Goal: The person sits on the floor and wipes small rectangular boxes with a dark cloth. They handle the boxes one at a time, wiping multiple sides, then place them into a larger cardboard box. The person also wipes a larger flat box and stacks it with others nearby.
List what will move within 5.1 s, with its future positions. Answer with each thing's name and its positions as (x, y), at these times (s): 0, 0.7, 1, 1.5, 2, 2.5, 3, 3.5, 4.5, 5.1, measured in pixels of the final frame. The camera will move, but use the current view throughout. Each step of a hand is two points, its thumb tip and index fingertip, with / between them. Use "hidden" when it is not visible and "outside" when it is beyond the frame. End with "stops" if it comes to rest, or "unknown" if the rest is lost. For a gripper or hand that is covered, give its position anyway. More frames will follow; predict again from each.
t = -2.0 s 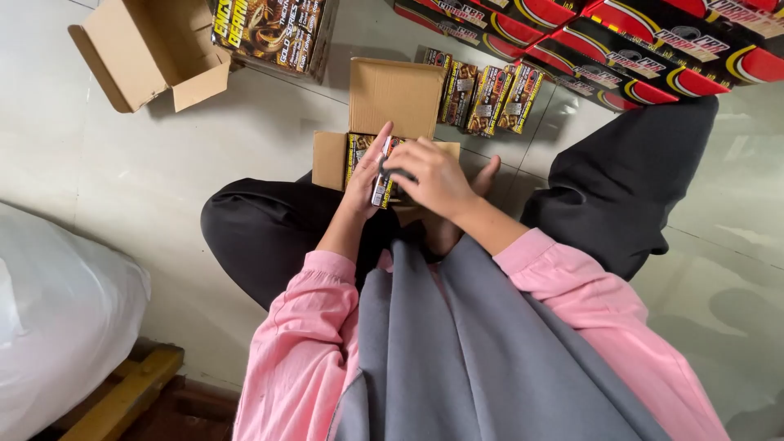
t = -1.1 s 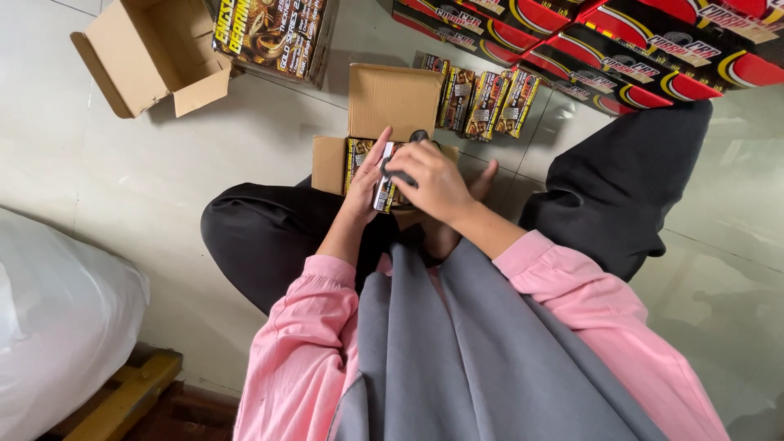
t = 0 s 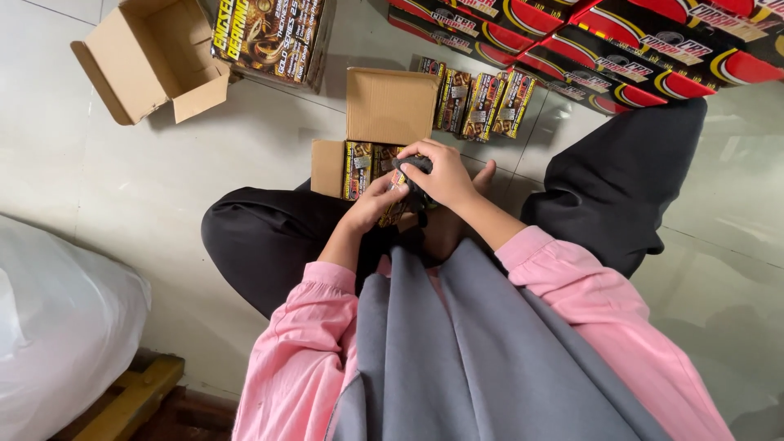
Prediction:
small yellow and black printed hinge box: (394, 196) (394, 183) (393, 185) (390, 184) (381, 183) (381, 173) (381, 180) (382, 190) (364, 174) (370, 170)
dark grey and green cloth: (416, 183) (419, 181) (414, 181) (419, 178) (407, 181) (412, 182) (413, 178) (405, 180) stops
left hand: (412, 187)/(419, 175) (404, 193)/(406, 184) (405, 195)/(407, 181) (388, 164)/(396, 160) (373, 152)/(395, 157) (368, 151)/(393, 147) (372, 157)/(397, 163) (377, 161)/(392, 170) (346, 148)/(366, 150) (359, 154)/(366, 146)
right hand: (403, 166)/(399, 157) (409, 153)/(405, 150) (401, 162)/(397, 156) (411, 153)/(410, 144) (394, 173)/(391, 168) (384, 202)/(381, 199) (383, 192)/(381, 186) (393, 167)/(392, 161) (376, 198)/(372, 194) (383, 182)/(379, 176)

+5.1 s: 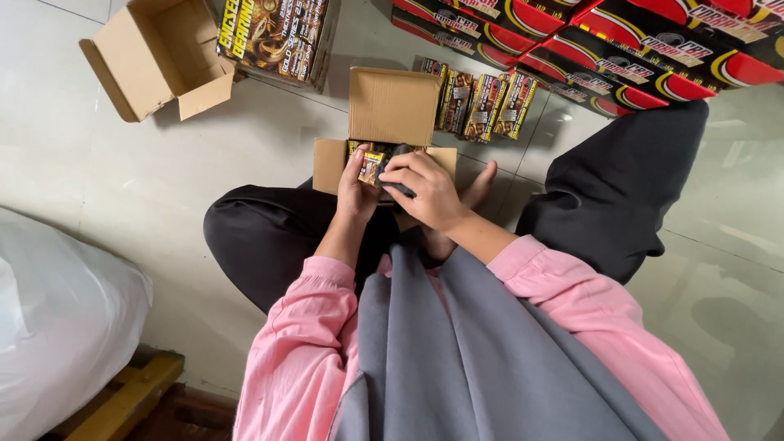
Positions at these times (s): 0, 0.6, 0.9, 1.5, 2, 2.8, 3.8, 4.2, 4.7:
small yellow and black printed hinge box: (371, 170) (370, 171) (370, 170) (370, 169) (371, 169) (375, 159) (379, 161) (392, 163) (392, 163)
dark grey and green cloth: (401, 179) (400, 174) (397, 180) (400, 173) (403, 179) (403, 170) (411, 182) (405, 184) (418, 171)
left hand: (361, 154)/(368, 147) (360, 154)/(366, 148) (360, 153)/(367, 148) (361, 154)/(369, 148) (361, 153)/(369, 146) (358, 152)/(373, 147) (363, 155)/(396, 144) (365, 147)/(401, 156) (371, 155)/(402, 165)
right hand: (384, 181)/(380, 175) (388, 171)/(383, 165) (383, 180)/(378, 173) (382, 186)/(379, 179) (378, 194)/(374, 190) (379, 184)/(375, 183) (398, 189)/(390, 177) (391, 182)/(387, 180) (385, 207)/(377, 205)

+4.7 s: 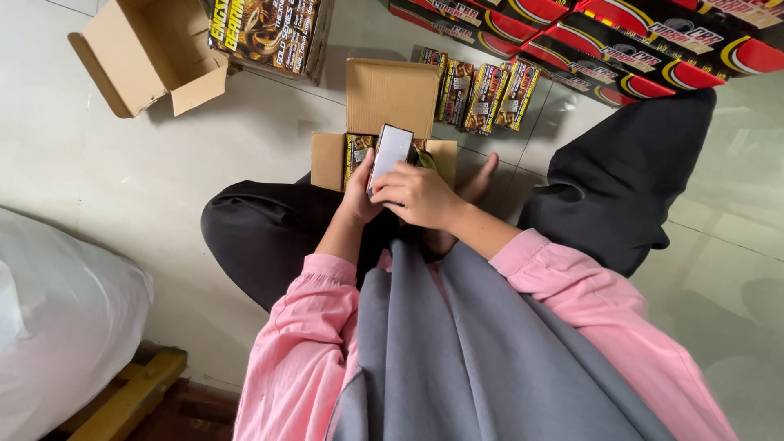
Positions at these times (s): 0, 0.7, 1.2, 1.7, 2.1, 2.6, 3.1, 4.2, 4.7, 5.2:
dark grey and green cloth: (416, 165) (408, 162) (415, 161) (399, 184) (423, 149) (418, 171) (421, 169) (422, 168) (424, 149) (410, 172)
left hand: (369, 149)/(401, 159) (369, 149)/(396, 159) (364, 146)/(396, 155) (358, 145)/(390, 144) (357, 145)/(390, 151) (399, 173)/(392, 142) (394, 171)/(387, 141) (393, 172)/(388, 141) (369, 148)/(400, 150) (364, 147)/(391, 148)
right hand: (383, 202)/(375, 201) (399, 156)/(393, 156) (410, 140)/(406, 134) (387, 185)/(383, 179) (429, 125)/(428, 119) (410, 142)/(412, 143) (407, 139)/(406, 137) (407, 143)/(408, 138) (414, 117)/(426, 106) (388, 184)/(385, 181)

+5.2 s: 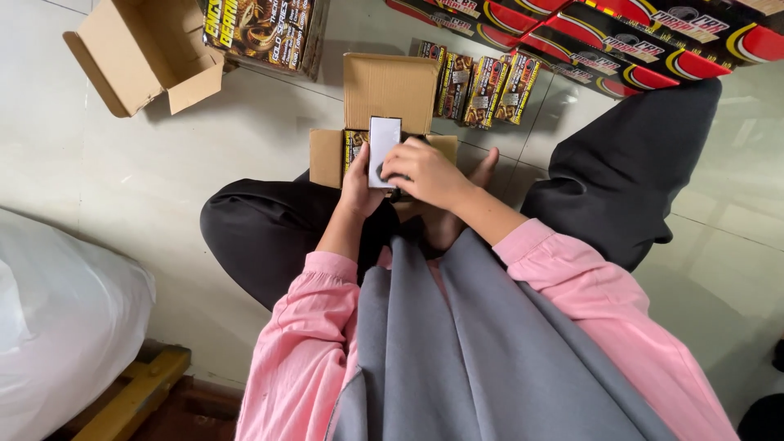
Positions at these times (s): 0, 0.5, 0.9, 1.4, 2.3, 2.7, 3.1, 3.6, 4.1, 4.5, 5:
small yellow and black printed hinge box: (383, 152) (386, 151) (370, 144) (395, 147) (394, 151) (381, 158) (348, 146) (360, 144) (365, 143) (371, 141) (364, 138)
dark grey and green cloth: (410, 168) (419, 161) (421, 149) (450, 121) stops
white box tray with metal hinges: hidden hidden hidden hidden (410, 148) (407, 148) (405, 159) (401, 162) stops
left hand: (364, 142)/(392, 144) (368, 145)/(392, 147) (378, 147)/(355, 114) (405, 163)/(381, 134) (408, 165)/(373, 149) (406, 173)/(370, 151) (355, 152)/(356, 126) (388, 148)/(364, 124) (379, 149)/(361, 139) (384, 151)/(359, 126) (381, 147)/(357, 133)
right hand: (388, 180)/(386, 177) (387, 204)/(385, 201) (415, 117)/(421, 107) (409, 151)/(402, 116) (416, 135)/(390, 136) (426, 126)/(395, 125) (420, 125)/(392, 132) (413, 132)/(394, 137) (413, 133)/(393, 138) stops

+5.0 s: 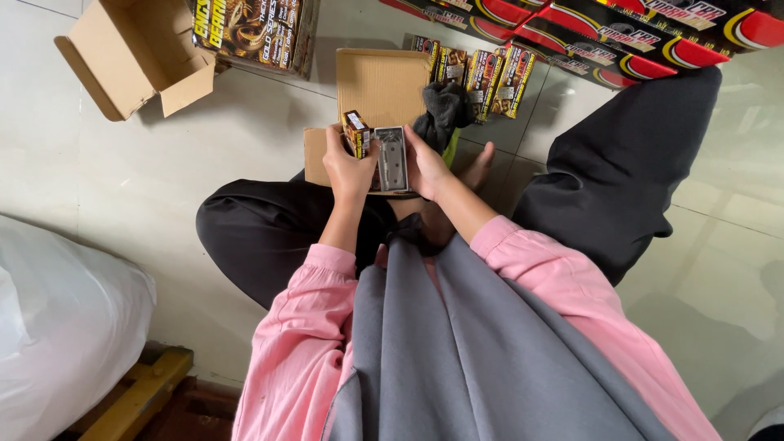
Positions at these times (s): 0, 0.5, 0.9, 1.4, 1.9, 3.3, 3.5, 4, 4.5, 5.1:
small yellow and black printed hinge box: (356, 135) (376, 143) (378, 147) (366, 151) (383, 147) (391, 145) (391, 144) (398, 143) (402, 137) (395, 125)
left hand: (374, 143)/(349, 129) (387, 159)/(371, 129) (389, 165)/(375, 140) (371, 135)/(351, 118) (388, 143)/(356, 111) (402, 148)/(376, 114) (410, 144)/(376, 111) (419, 159)/(404, 107) (425, 175)/(423, 116) (415, 157)/(403, 96)
right hand: (405, 126)/(380, 135) (392, 134)/(383, 131) (391, 135)/(388, 135) (383, 140)/(381, 130) (387, 138)/(383, 121) (399, 131)/(391, 127) (399, 135)/(390, 131) (405, 124)/(397, 135) (409, 119)/(386, 128) (412, 110)/(385, 127)

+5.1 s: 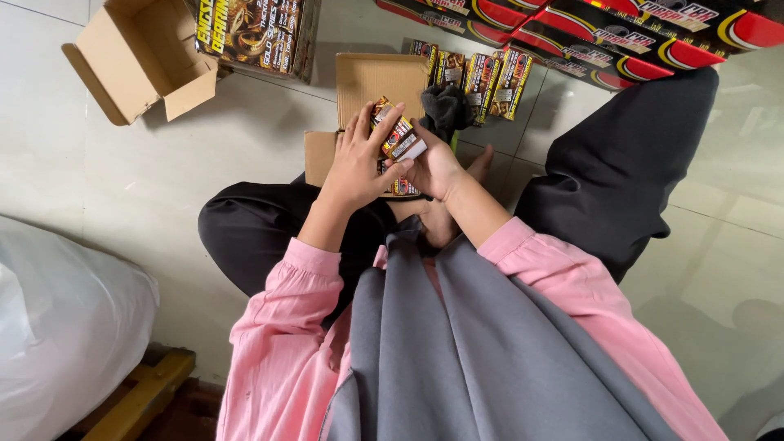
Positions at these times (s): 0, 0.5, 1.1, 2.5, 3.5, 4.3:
small yellow and black printed hinge box: (394, 131) (395, 123) (392, 118) (378, 172) (382, 164) (384, 166)
left hand: (414, 162)/(402, 103) (411, 154)/(388, 84) (403, 162)/(394, 86) (359, 161)/(363, 160) (365, 168)/(365, 163) (374, 175)/(366, 171)
right hand: (411, 116)/(385, 133) (416, 113)/(385, 126) (400, 146)/(391, 129) (369, 178)/(374, 183) (383, 181)/(377, 170) (382, 185)/(396, 166)

